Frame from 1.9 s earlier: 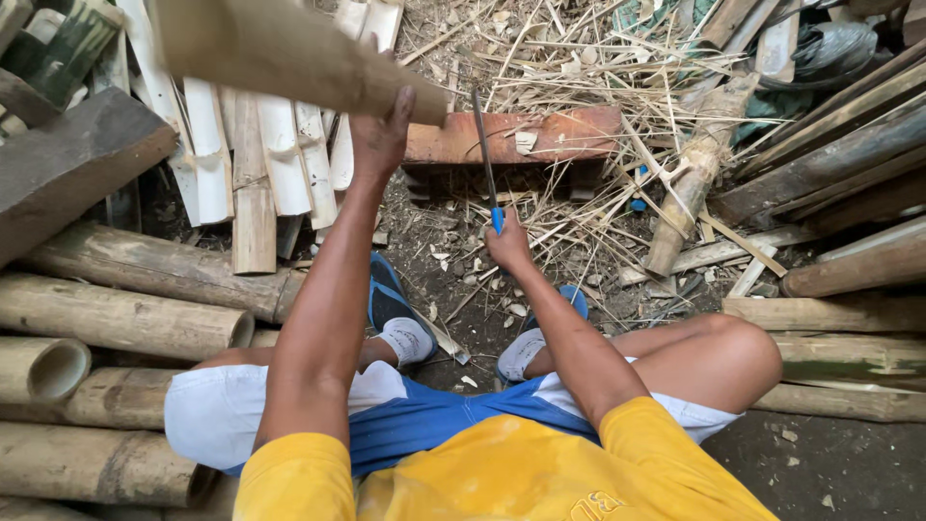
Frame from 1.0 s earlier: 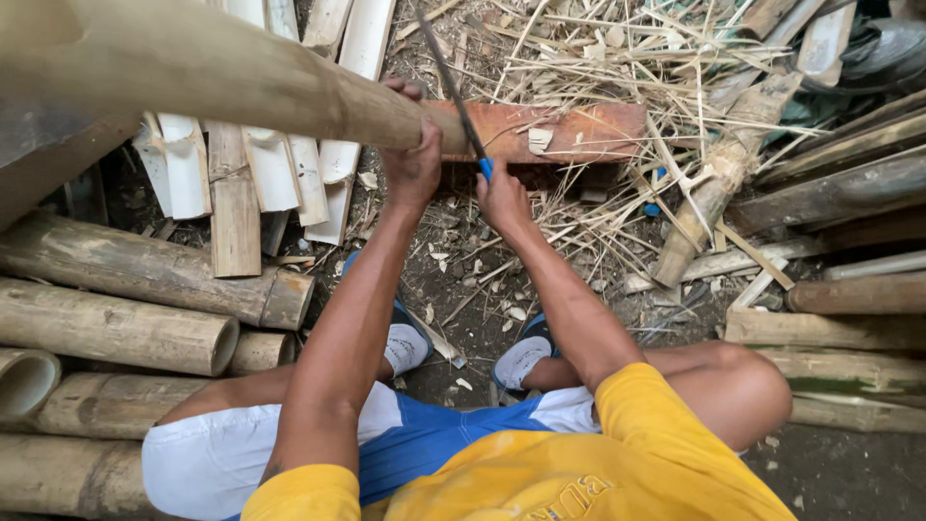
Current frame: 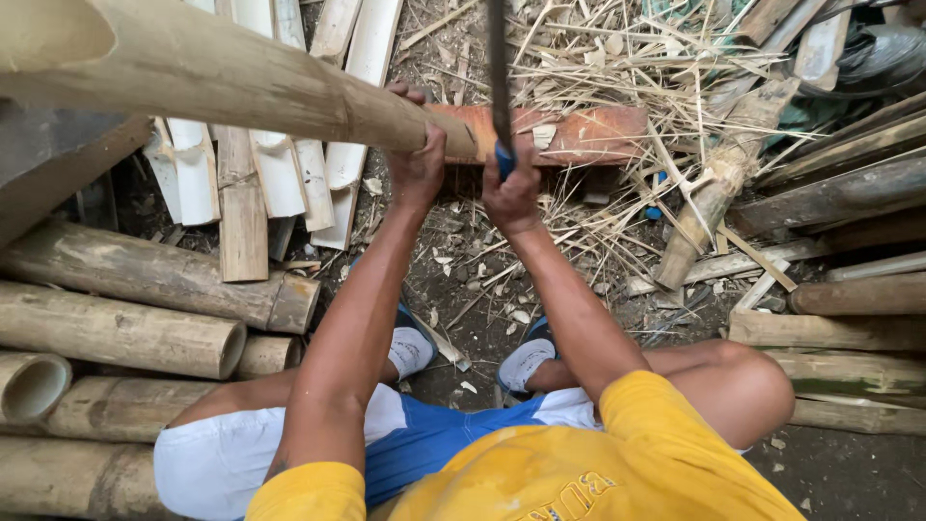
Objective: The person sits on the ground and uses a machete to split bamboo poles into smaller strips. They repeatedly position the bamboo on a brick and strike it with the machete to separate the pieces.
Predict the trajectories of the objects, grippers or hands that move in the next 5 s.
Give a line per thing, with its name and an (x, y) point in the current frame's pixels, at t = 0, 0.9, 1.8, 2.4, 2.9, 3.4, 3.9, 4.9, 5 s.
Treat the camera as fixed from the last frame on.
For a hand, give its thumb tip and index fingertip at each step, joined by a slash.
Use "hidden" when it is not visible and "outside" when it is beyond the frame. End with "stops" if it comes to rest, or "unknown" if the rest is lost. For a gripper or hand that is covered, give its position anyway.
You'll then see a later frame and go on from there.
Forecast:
machete with blue handle: (499, 80) (498, 151) (511, 182) (511, 182) (511, 182) (511, 182) (510, 196) (474, 188) (469, 188)
split bamboo slat: (282, 87) (443, 100) outside (829, 475) (835, 467) stops
split bamboo slat: (313, 162) (313, 162) (313, 162) (313, 162) (313, 162) (313, 162) (313, 162) (313, 162) (301, 104)
left hand: (436, 131)/(403, 88) (474, 153)/(477, 121) (854, 447)/(886, 439) (825, 458)/(855, 455) (746, 369)/(757, 351) (498, 260)/(497, 244) (468, 223)/(476, 172) (355, 206)/(343, 194) (358, 220)/(337, 205)
right hand: (492, 154)/(499, 150) (483, 243)/(522, 184) (782, 468)/(875, 506) (732, 434)/(749, 471) (779, 368)/(801, 355) (498, 253)/(503, 239) (480, 236)/(512, 230) (480, 252)/(488, 222) (480, 252)/(487, 220)

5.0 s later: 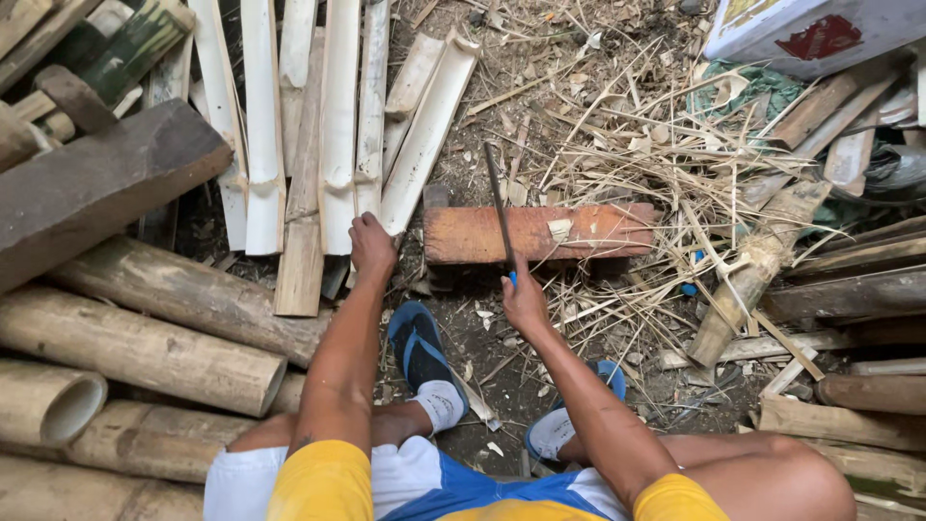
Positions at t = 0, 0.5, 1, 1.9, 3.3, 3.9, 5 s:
machete with blue handle: (501, 217) (483, 212) (540, 244) (541, 226) (503, 220) (501, 209) (515, 230)
split bamboo slat: (372, 113) (390, 122) (290, 193) (526, 281) (513, 271) (512, 248) (516, 280)
left hand: (389, 238)/(372, 221) (390, 202)/(386, 210) (422, 185)/(368, 149) (543, 196)/(487, 154) (519, 144)/(465, 102) (511, 145)/(451, 97) (542, 233)/(508, 151)
right hand: (505, 279)/(515, 249) (487, 275)/(500, 249) (538, 316)/(545, 288) (550, 352)/(564, 321) (522, 285)/(540, 261) (512, 277)/(527, 265) (524, 301)/(541, 286)

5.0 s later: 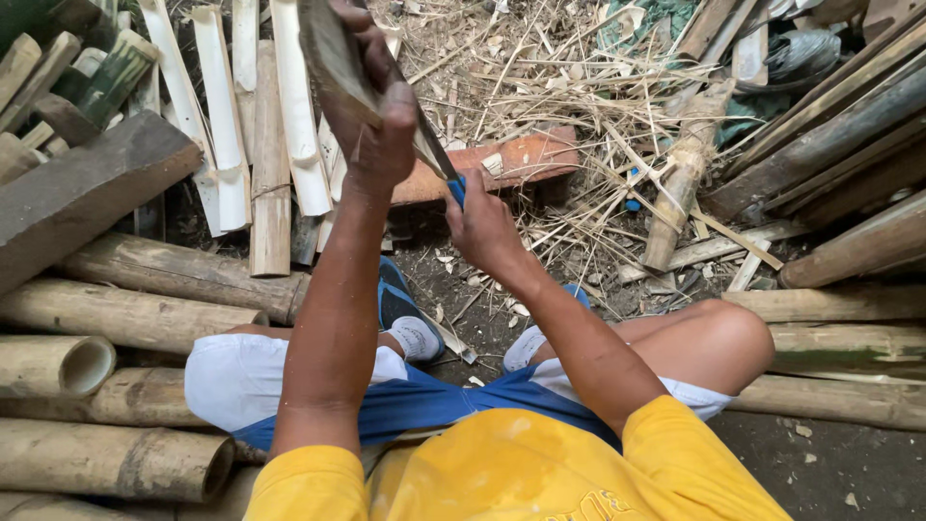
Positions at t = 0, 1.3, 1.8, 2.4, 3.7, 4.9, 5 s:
machete with blue handle: (430, 137) (393, 96) (460, 195) (464, 131) (443, 127) (451, 146) (445, 124)
split bamboo slat: (369, 90) (311, 66) (348, 80) (397, 99) (355, 77) (386, 88) (385, 88)
left hand: (407, 82)/(362, 18) (334, 46)/outside (338, 44)/(315, 1) (376, 52)/(399, 38) (290, 12)/(313, 8) (384, 7)/outside outside
right hand: (445, 191)/(459, 179) (441, 185)/(453, 173) (483, 244)/(488, 230) (481, 216)/(488, 207) (464, 199)/(474, 186) (458, 207)/(465, 187) (463, 204)/(469, 202)

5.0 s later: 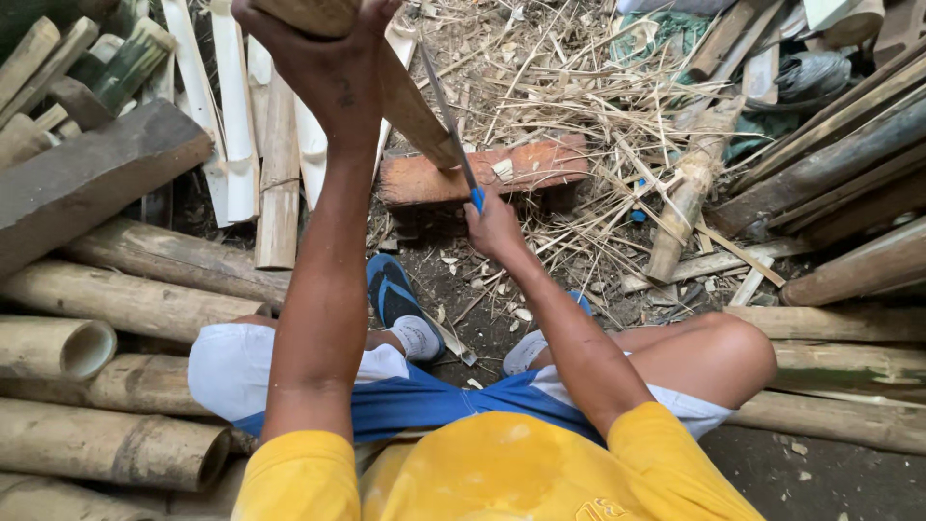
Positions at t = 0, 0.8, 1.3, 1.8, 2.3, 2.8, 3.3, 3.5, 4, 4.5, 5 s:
machete with blue handle: (450, 123) (441, 118) (487, 179) (474, 136) (437, 139) (441, 145) (443, 143) (448, 149) (456, 163) (475, 180) (481, 190)
split bamboo slat: (391, 87) (397, 84) (351, 75) (288, 104) (270, 127) (280, 128) (273, 129) (287, 113) (287, 104) (355, 36) (358, 77)
left hand: outside (412, 23)/outside (429, 129)/(420, 79) (415, 142)/(399, 118) (413, 148)/(388, 122) (420, 151)/(400, 126) (418, 151)/(391, 123) (414, 146)/(391, 119) (414, 152)/(392, 127) (378, 81)/(361, 73) (376, 77)/(355, 72)
right hand: (464, 203)/(471, 201) (469, 208)/(477, 197) (493, 240)/(500, 238) (487, 208)/(496, 199) (459, 194)/(472, 186) (465, 200)/(480, 183) (467, 204)/(480, 194) (469, 211)/(483, 202) (472, 223)/(486, 219) (490, 244)/(498, 236) (485, 245)/(497, 242)

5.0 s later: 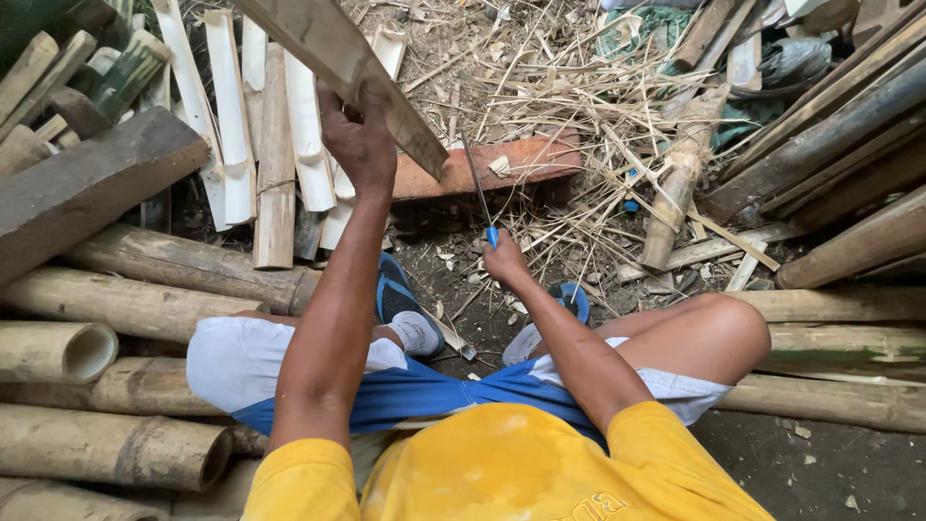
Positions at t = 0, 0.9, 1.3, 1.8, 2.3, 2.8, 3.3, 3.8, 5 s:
machete with blue handle: (477, 188) (404, 152) (454, 181) (406, 113) (423, 130) (410, 130) (459, 194) (434, 150) (443, 120)
split bamboo slat: (354, 75) (312, 56) (310, 66) (325, 67) (317, 67) (317, 69) (346, 83) (357, 62) (272, 99)
left hand: (371, 75)/(352, 71) (289, 45)/(283, 9) (297, 57)/(291, 25) (289, 22)/(308, 12) (351, 54)/(300, 13) (340, 66)/(288, 24) (350, 40)/(291, 8) (364, 30)/(266, 15) (405, 138)/(386, 111)
right hand: (483, 242)/(494, 238) (408, 187)/(418, 171) (456, 219)/(468, 209) (453, 205)/(459, 192) (450, 212)/(461, 205) (446, 213)/(455, 200) (480, 247)/(489, 238) (439, 195)/(449, 187) (451, 161)/(458, 159)

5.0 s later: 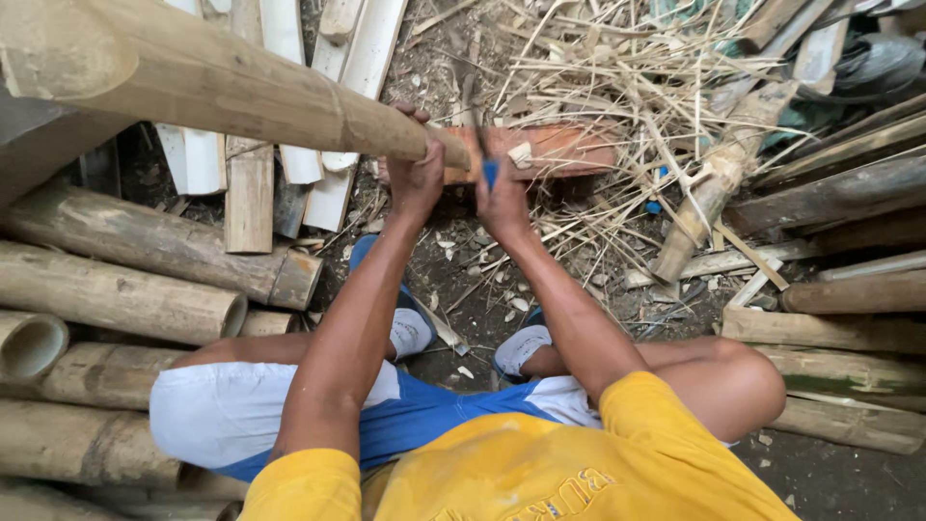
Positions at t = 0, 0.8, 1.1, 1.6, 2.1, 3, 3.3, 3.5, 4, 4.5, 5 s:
machete with blue handle: (477, 123) (465, 87) (475, 100) (511, 220) stops
split bamboo slat: (275, 98) (273, 113) (270, 111) (466, 83) (904, 354) (813, 460) (823, 423) (823, 423) (823, 423) hidden hidden
pale hollow bamboo half: (365, 130) (365, 130) (365, 130) (365, 130) (365, 130) (365, 130) (365, 130) (365, 130) (365, 130) (382, 98) (392, 103)
left hand: (432, 146)/(413, 113) (437, 149)/(416, 118) (434, 147)/(414, 116) (513, 148)/(519, 91) (925, 406)/outside (787, 427)/(805, 419) (728, 368)/(743, 356) (640, 283)/(655, 273) (435, 225)/(442, 212) (380, 197)/(381, 185) (387, 174)/(387, 167)
right hand: (481, 173)/(488, 168) (483, 168)/(493, 165) (484, 176)/(500, 162) (523, 232)/(562, 189) (813, 383)/(890, 407) (761, 426)/(772, 447) (780, 377)/(800, 366) (671, 287)/(682, 270) (429, 234)/(433, 222) (413, 223)/(414, 216) (416, 201)/(420, 194)

